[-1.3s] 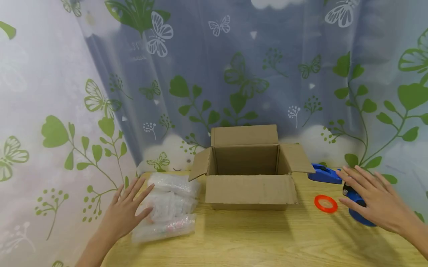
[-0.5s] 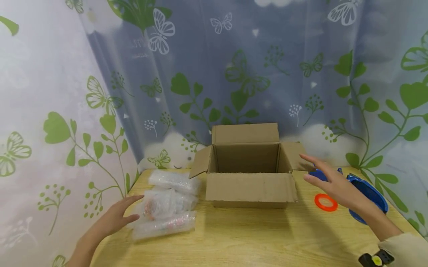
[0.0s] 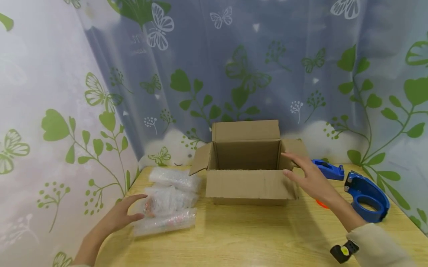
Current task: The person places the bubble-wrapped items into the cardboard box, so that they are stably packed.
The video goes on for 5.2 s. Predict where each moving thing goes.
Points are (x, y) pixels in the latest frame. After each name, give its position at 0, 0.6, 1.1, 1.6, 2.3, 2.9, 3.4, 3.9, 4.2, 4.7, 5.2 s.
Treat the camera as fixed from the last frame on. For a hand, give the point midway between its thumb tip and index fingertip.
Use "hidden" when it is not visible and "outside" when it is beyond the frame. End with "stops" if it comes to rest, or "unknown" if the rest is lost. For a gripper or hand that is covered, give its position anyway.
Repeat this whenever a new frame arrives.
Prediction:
short wide bubble-wrapped item with red inside: (159, 202) (159, 202) (158, 202) (159, 202) (154, 193) (152, 173) (175, 159) (204, 151) (220, 149) (246, 155) (252, 162)
left hand: (151, 201) (156, 200) (157, 201) (160, 202) (152, 191) (153, 173) (173, 159) (200, 151) (216, 149) (241, 153) (249, 160)

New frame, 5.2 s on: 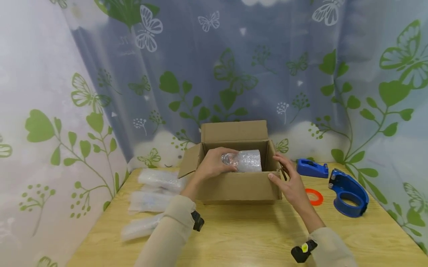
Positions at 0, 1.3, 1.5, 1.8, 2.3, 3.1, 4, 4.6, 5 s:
left hand: (237, 160) (232, 166) (232, 165) (232, 165) (235, 162) (216, 156) (171, 182) (162, 203) (162, 213)

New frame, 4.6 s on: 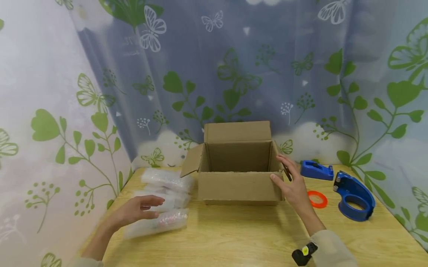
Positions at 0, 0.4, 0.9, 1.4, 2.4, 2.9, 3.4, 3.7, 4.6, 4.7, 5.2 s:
long bubble-wrapped item with pink inside: (157, 224) (157, 224) (161, 219) (163, 221) (156, 212) (155, 197) (161, 177) (166, 167) (207, 148) (213, 147) (232, 149)
left hand: (164, 203) (164, 212) (166, 215) (167, 216) (158, 208) (154, 193) (157, 175) (164, 165) (204, 147) (210, 146) (230, 148)

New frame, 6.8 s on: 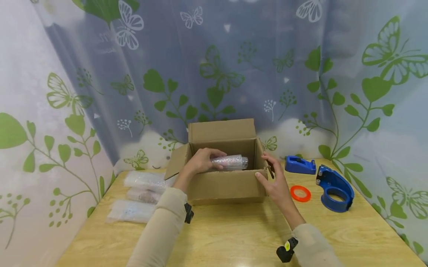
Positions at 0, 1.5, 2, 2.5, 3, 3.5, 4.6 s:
left hand: (225, 160) (211, 149) (191, 151) (177, 163) (160, 176) (147, 187) (139, 209)

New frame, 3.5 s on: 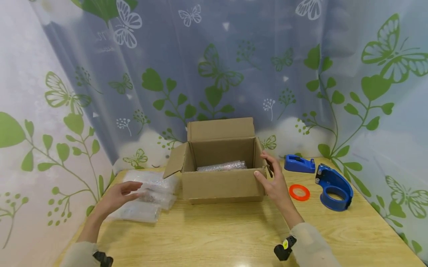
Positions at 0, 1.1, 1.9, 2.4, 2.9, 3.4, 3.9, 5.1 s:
long bubble-wrapped item with white and blue inside: (135, 211) (134, 216) (135, 217) (130, 212) (129, 199) (121, 184) (127, 166) (178, 149)
left hand: (146, 186) (138, 208) (137, 214) (130, 208) (129, 197) (122, 182) (128, 167) (176, 149)

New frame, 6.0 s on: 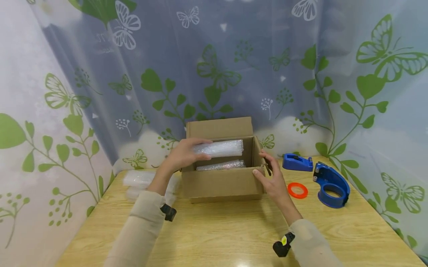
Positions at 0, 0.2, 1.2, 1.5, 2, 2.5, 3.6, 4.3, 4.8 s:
long bubble-wrapped item with white and blue inside: (217, 149) (224, 152) (226, 160) (227, 161) hidden hidden hidden hidden hidden
left hand: (212, 149) (218, 151) (221, 159) (221, 160) (220, 160) (220, 158) (185, 150) (164, 159) (160, 165)

